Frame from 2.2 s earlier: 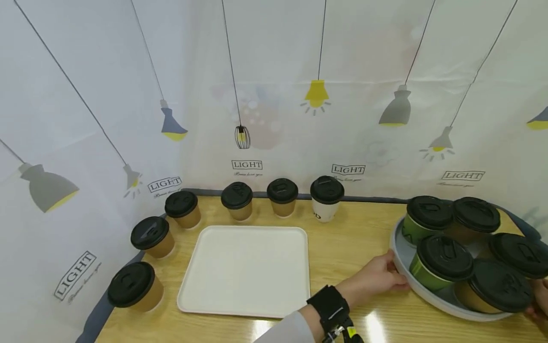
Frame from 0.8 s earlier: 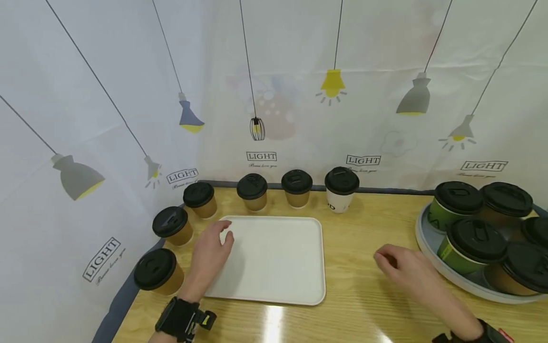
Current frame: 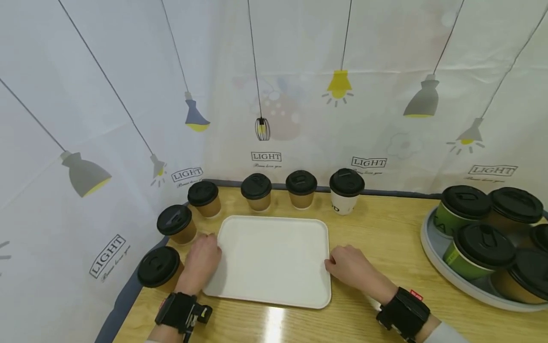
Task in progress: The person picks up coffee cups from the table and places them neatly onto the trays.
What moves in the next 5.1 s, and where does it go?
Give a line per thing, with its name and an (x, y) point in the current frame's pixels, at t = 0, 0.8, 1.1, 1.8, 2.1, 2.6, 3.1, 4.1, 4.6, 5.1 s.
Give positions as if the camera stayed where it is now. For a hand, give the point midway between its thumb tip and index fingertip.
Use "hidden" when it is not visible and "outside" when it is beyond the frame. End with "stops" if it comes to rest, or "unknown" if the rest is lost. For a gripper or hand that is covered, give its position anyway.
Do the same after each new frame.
white rectangular tray: (271, 259) (318, 272) (331, 276) (341, 279) stops
white coffee cup with black lid: (345, 191) (345, 191) (345, 191) (345, 191) (345, 191) (345, 191) (345, 191) (382, 204) (398, 224) (394, 232)
left hand: (219, 243) (259, 248) (270, 250) (278, 249) stops
right hand: (329, 263) (379, 278) (393, 282) (401, 277) (374, 229) (353, 192) (344, 190) (375, 200) (389, 216) (385, 224)

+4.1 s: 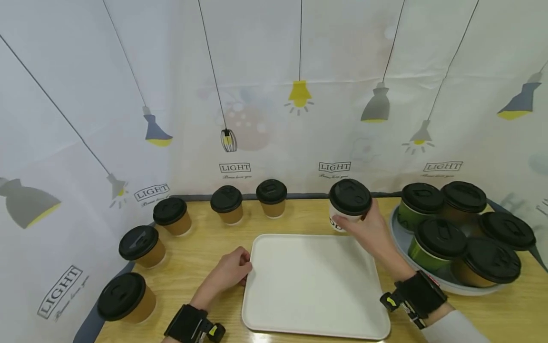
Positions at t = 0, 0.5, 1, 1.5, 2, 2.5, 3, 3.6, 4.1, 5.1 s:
white coffee cup with black lid: (348, 206) (363, 224) (360, 232) (358, 234) (358, 236) (367, 237) stops
left hand: (253, 259) (253, 260) (253, 260) (253, 260) (253, 260) (253, 260) (254, 259) (256, 234) (267, 199) (271, 190)
right hand: (343, 203) (356, 217) (353, 225) (346, 229) (346, 230) (363, 244) (373, 273) (379, 276) stops

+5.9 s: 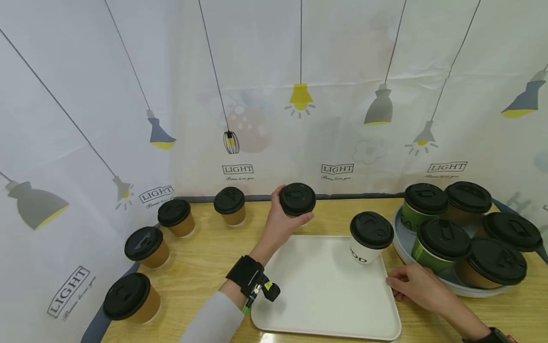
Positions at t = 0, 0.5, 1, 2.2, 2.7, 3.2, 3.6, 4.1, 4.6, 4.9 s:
brown coffee cup with black lid: (297, 206) (310, 216) (318, 224) (326, 237) stops
left hand: (297, 198) (309, 208) (317, 217) (323, 228) (324, 231) (314, 227) (283, 218) (238, 210) (220, 207) (222, 204)

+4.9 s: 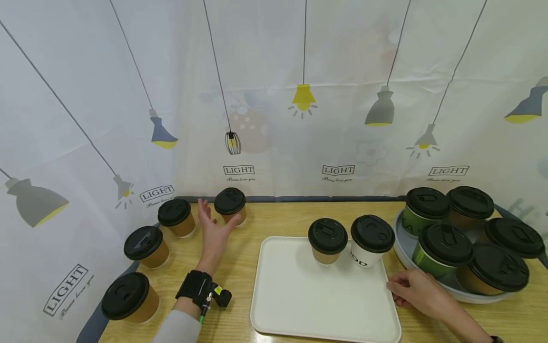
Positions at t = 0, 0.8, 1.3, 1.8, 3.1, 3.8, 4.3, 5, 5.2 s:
brown coffee cup with black lid: (231, 207) (230, 206) (231, 207) (239, 204) (280, 236) (285, 240) (286, 243) (285, 241) (284, 216)
left hand: (222, 204) (231, 205) (235, 205) (243, 202) (281, 232) (285, 235) (286, 237) (284, 236) (277, 237)

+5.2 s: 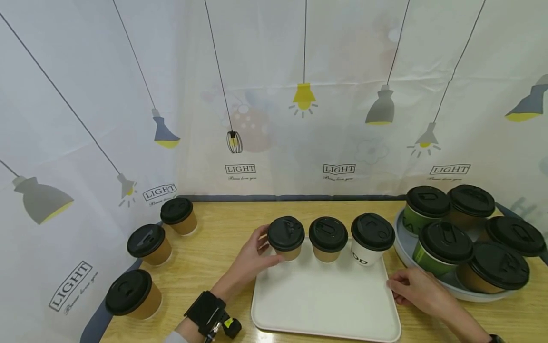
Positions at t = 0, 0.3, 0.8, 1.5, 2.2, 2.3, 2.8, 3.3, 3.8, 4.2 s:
white rectangular tray: (325, 286) (325, 286) (325, 284) (319, 256) stops
brown coffee cup with black lid: (179, 216) (179, 216) (179, 216) (179, 216) (179, 216) (179, 216) (179, 215) (179, 215) (182, 215) (196, 205)
left hand: (278, 236) (260, 252) (260, 267) (261, 243) (202, 220) (196, 220) (187, 216) (183, 212) (188, 210) (203, 200)
right hand: (383, 279) (383, 281) (384, 287) (374, 260) stops

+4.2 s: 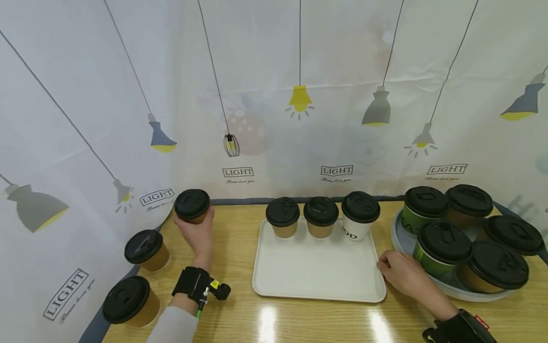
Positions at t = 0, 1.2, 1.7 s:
brown coffee cup with black lid: (193, 209) (270, 211) (319, 228)
left hand: (200, 204) (277, 208) (321, 225)

